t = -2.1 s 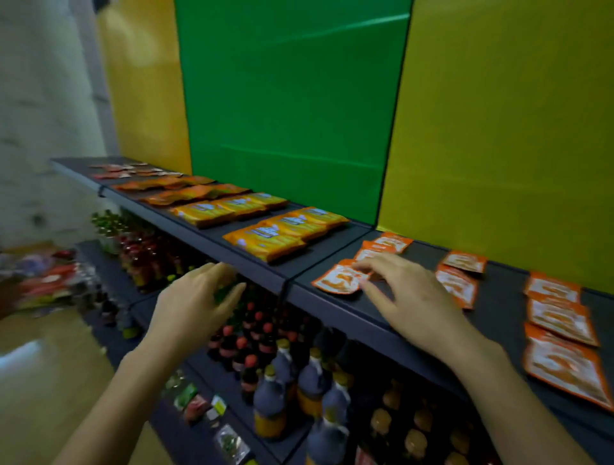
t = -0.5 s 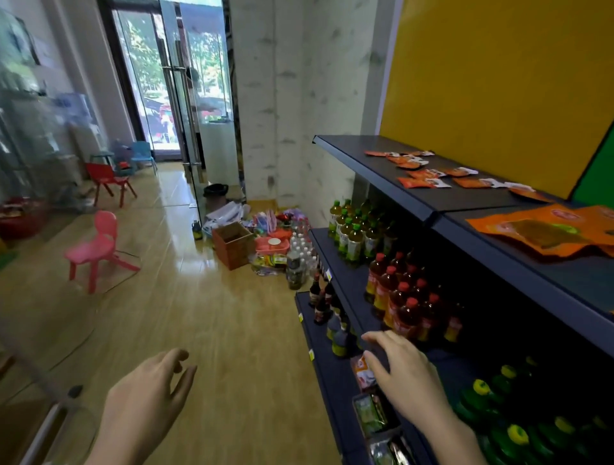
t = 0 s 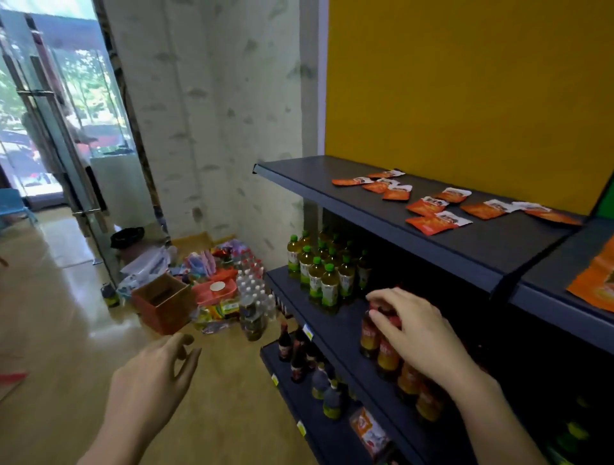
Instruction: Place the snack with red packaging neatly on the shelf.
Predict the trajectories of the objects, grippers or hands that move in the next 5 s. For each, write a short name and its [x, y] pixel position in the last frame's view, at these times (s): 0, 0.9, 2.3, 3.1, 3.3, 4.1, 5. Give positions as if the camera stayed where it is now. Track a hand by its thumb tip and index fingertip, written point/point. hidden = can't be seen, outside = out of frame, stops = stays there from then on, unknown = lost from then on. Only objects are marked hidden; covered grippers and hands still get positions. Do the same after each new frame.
red konjac snack packet: [437, 222] [440, 225] [488, 212] [520, 189] outside hidden hidden
red konjac snack packet: [489, 208] [489, 208] [478, 203] [500, 183] [597, 286] hidden hidden
red konjac snack packet: [351, 180] [358, 177] [393, 184] [428, 152] [488, 193] hidden hidden
red konjac snack packet: [380, 185] [380, 185] [382, 189] [418, 155] [473, 200] hidden hidden
left hand: [206, 341]/[200, 335] [355, 171]/[348, 175] [391, 187]/[389, 179] [430, 139]/[432, 140] [494, 181]/[499, 181] unknown
right hand: [369, 305]/[362, 290] [427, 207]/[458, 206] [471, 195]/[520, 200] [509, 174]/[517, 175] [610, 270]/outside unknown

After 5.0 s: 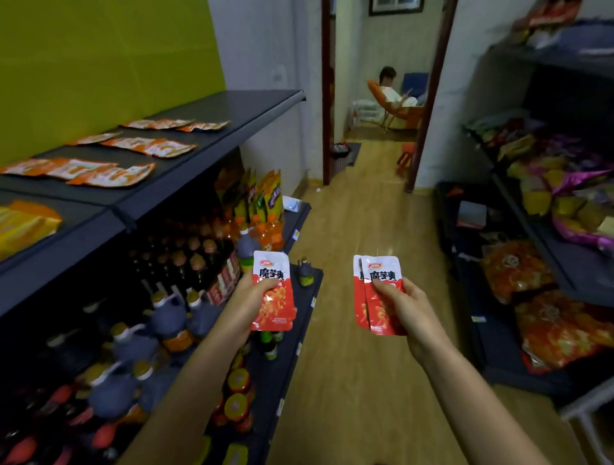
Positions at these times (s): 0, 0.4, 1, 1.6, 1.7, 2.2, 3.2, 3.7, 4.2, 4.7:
red konjac snack packet: [384, 294] [380, 183] [304, 114] [227, 84] [217, 90] [184, 109] [182, 105] stops
red konjac snack packet: [361, 292] [363, 184] [295, 116] [215, 78] [202, 78] [184, 87] [203, 89] [208, 109] [206, 106] [204, 103]
red konjac snack packet: [272, 290] [309, 204] [285, 120] [217, 75] [205, 73] [188, 78] [199, 74] [214, 80] [240, 85] [243, 105]
red konjac snack packet: [291, 302] [320, 214] [292, 149] [231, 94] [223, 91] [212, 91] hidden hidden [224, 83] [217, 72]
left hand: [278, 278]/[277, 269] [312, 192]/[302, 192] [285, 113]/[278, 115] [207, 74]/[196, 73] [196, 74]/[185, 74] [179, 81]/[170, 83] [180, 72]/[183, 76] [198, 78]/[199, 81] [215, 88]/[214, 85] [203, 75]/[202, 75]
right hand: [373, 281]/[369, 275] [370, 175]/[367, 173] [295, 106]/[290, 105] [219, 78]/[219, 79] [211, 86]/[213, 87] [183, 99]/[183, 103] [196, 86]/[205, 91] [198, 97]/[208, 108] [222, 80]/[232, 86] [225, 102]/[240, 104]

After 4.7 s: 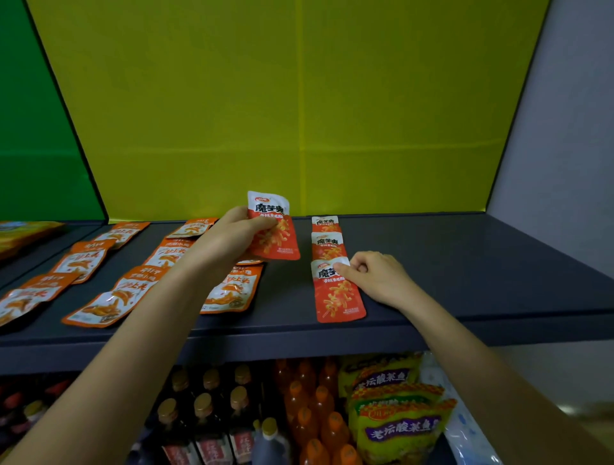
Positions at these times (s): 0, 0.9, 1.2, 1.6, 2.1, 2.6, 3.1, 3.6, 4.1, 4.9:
red konjac snack packet: [337, 290] [355, 293] [355, 293] [355, 293] [355, 293] hidden hidden hidden hidden hidden
red konjac snack packet: [272, 226] [390, 225] [397, 226] [398, 225] [430, 222] hidden hidden hidden hidden hidden
left hand: [278, 217]/[279, 216] [388, 227]/[382, 225] [396, 223]/[378, 225] [389, 212]/[358, 222] [242, 309]/[220, 323] unknown
right hand: [332, 262]/[356, 278] [446, 246]/[451, 251] [455, 235]/[459, 241] [457, 239]/[461, 245] [383, 256]/[377, 255] outside outside outside unknown

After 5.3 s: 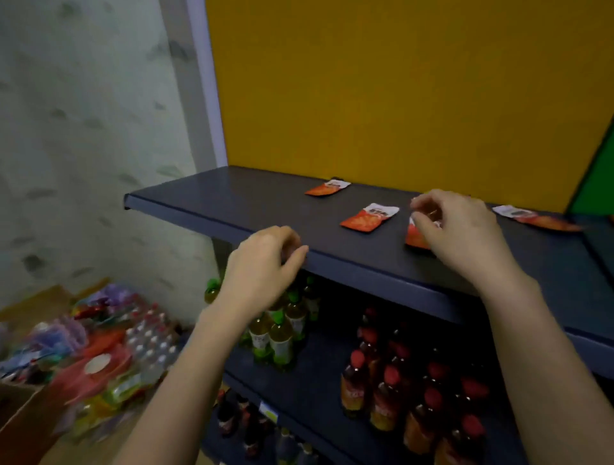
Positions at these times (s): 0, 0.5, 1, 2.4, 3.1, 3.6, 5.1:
red konjac snack packet: [420, 233] [426, 234] [520, 205] [512, 225] [512, 211] outside hidden
red konjac snack packet: [537, 219] [537, 219] [517, 207] [496, 226] [497, 215] outside hidden
red konjac snack packet: [369, 217] [378, 219] [335, 180] [434, 209] [425, 189] [440, 235] hidden
red konjac snack packet: [328, 188] [328, 188] hidden [436, 216] [430, 196] [452, 242] hidden
red konjac snack packet: [436, 208] [436, 208] [436, 208] [446, 219] [440, 208] [461, 266] hidden
left hand: [307, 241]/[298, 244] [394, 208]/[364, 198] [346, 169]/[333, 160] [445, 199]/[414, 190] [439, 184]/[431, 166] [468, 215]/[475, 199] unknown
right hand: [413, 209]/[406, 205] [412, 215]/[461, 221] [497, 200]/[518, 197] [497, 214]/[504, 214] [505, 196]/[526, 197] outside unknown

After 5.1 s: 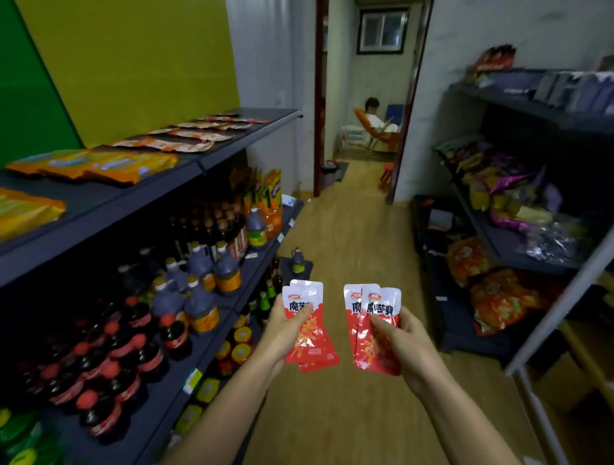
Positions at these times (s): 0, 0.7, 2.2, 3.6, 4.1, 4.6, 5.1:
red konjac snack packet: [379, 330] [386, 208] [254, 112] [243, 115] stops
red konjac snack packet: [354, 321] [373, 202] [256, 96] [275, 100] [274, 109] stops
red konjac snack packet: [303, 324] [354, 213] [240, 102] [245, 98] [248, 97] [264, 97] [264, 94]
red konjac snack packet: [311, 328] [362, 214] [244, 106] [247, 100] [250, 99] [267, 102] [262, 97]
red konjac snack packet: [323, 347] [361, 233] [256, 113] [258, 102] [260, 101] [274, 106] [267, 101]
left hand: [313, 303]/[307, 291] [358, 199]/[353, 194] [247, 90]/[234, 89] [248, 86]/[241, 88] [250, 85]/[244, 87] [264, 88]/[258, 90] [257, 94]/[261, 90]
right hand: [369, 315]/[366, 310] [379, 202]/[379, 196] [255, 107]/[252, 107] [268, 104]/[272, 104] [268, 109]/[270, 113] [270, 92]/[266, 95] [264, 92]/[266, 95]

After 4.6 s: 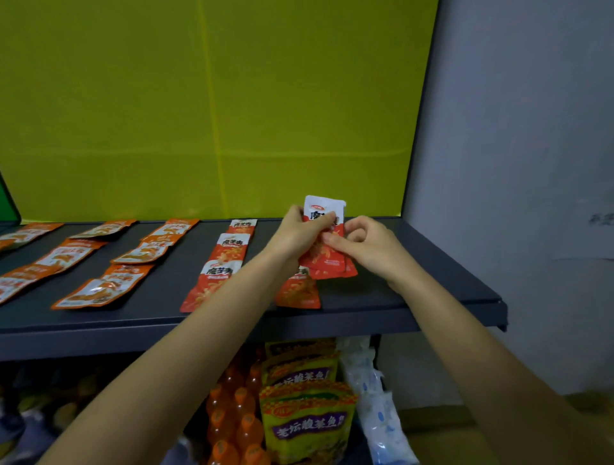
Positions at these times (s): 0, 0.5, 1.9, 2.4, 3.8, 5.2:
red konjac snack packet: [298, 290] [298, 290] [298, 290] [298, 290] [298, 290] [312, 283]
red konjac snack packet: [324, 235] [375, 222] [383, 224] stops
red konjac snack packet: [332, 249] [364, 228] [384, 246] [419, 248] [393, 245] [393, 245]
red konjac snack packet: [345, 267] [373, 240] [379, 262] [416, 273] stops
left hand: [334, 213]/[321, 212] [355, 216]/[359, 212] [375, 237]/[360, 227] [407, 244]/[394, 237] [294, 251]/[283, 235] [298, 255]/[284, 247]
right hand: [320, 231]/[336, 232] [377, 217]/[378, 227] [394, 198]/[392, 225] [412, 238]/[415, 241] [392, 213]/[391, 212] [310, 253]/[313, 242]

